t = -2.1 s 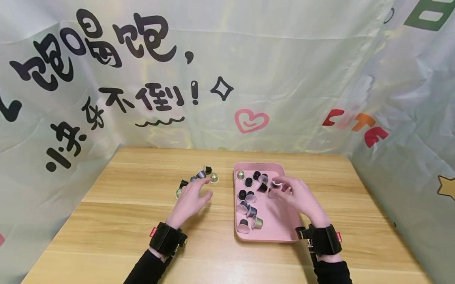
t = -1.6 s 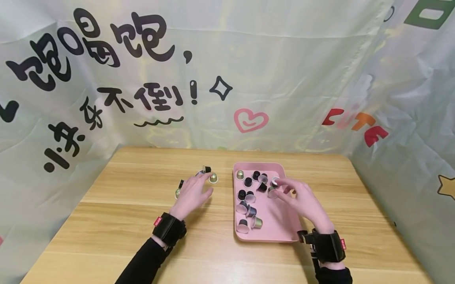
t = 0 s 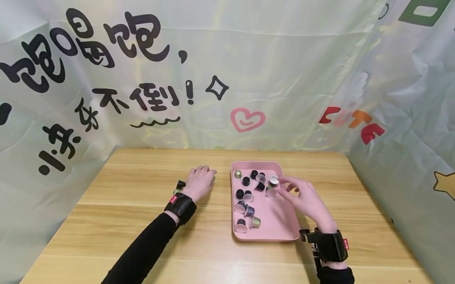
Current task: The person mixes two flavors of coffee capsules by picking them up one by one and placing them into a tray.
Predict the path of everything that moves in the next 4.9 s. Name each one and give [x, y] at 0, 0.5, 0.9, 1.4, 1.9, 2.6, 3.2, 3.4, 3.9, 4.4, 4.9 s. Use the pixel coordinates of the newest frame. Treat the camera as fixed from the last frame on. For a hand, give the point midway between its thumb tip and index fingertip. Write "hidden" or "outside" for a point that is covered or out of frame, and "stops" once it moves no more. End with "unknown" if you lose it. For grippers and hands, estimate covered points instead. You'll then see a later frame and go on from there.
gold coffee capsule: [214, 179] [214, 179] [213, 182] [213, 182] [217, 183] [224, 182] [234, 186] [240, 189] [251, 195] [257, 201] [258, 203]
left hand: [217, 179] [216, 179] [215, 180] [213, 182] [219, 184] [225, 182] [239, 188] [244, 192] [257, 199] [263, 203] [263, 205]

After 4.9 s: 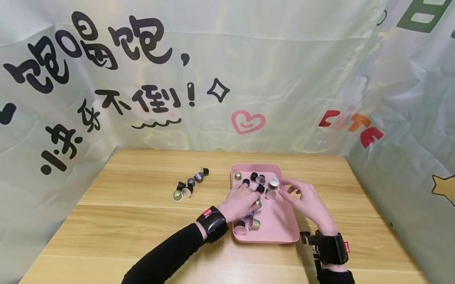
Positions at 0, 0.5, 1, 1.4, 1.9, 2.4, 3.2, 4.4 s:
left hand: [263, 207] [262, 208] [260, 207] [263, 205] [260, 201] [247, 196] [210, 188] [197, 194]

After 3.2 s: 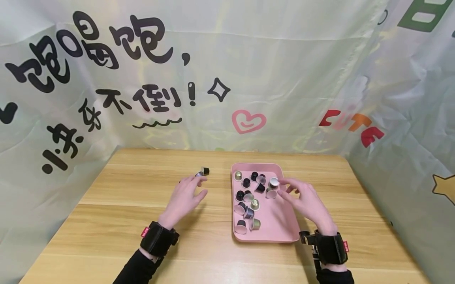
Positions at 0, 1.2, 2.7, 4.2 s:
black coffee capsule: hidden [192, 190] [202, 191] [241, 206]
left hand: [210, 187] [197, 194] [211, 192] [250, 207]

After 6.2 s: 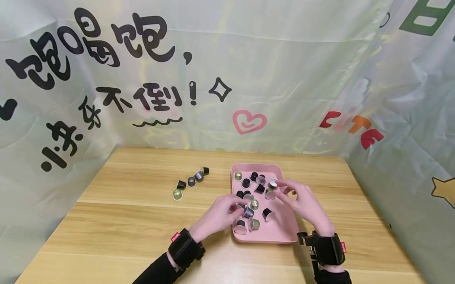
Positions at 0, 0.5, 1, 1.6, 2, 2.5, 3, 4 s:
left hand: [250, 209] [230, 204] [223, 200] [212, 195] [208, 193] stops
right hand: [280, 190] [272, 189] [249, 177] [223, 171] [214, 169] [205, 169] [205, 171] [211, 176]

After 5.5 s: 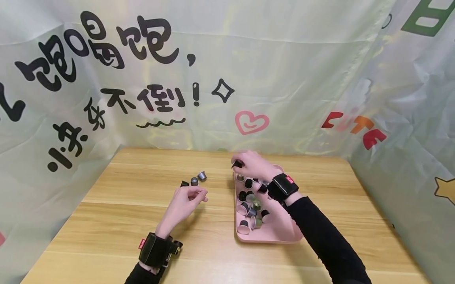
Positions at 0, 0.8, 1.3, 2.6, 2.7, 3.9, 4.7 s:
black coffee capsule: [237, 164] [262, 177] [278, 185] [279, 204] [279, 204] [280, 208] [280, 208]
left hand: [211, 195] [211, 195] [211, 195] [211, 196] [211, 196] [188, 193] [187, 195]
right hand: [237, 168] [261, 178] [276, 188] [278, 209] [278, 209] [286, 196] [284, 194]

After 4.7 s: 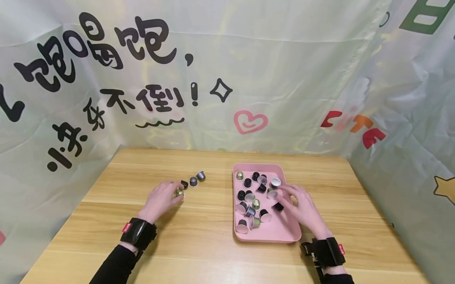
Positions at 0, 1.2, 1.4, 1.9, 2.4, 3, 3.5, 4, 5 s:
gold coffee capsule: [179, 193] [186, 194] [191, 191] [210, 185] [228, 179] [240, 176] [242, 181] [241, 183] [243, 186]
left hand: [186, 195] [192, 197] [197, 196] [216, 188] [234, 182] [245, 180] [247, 182] [246, 183] [237, 185]

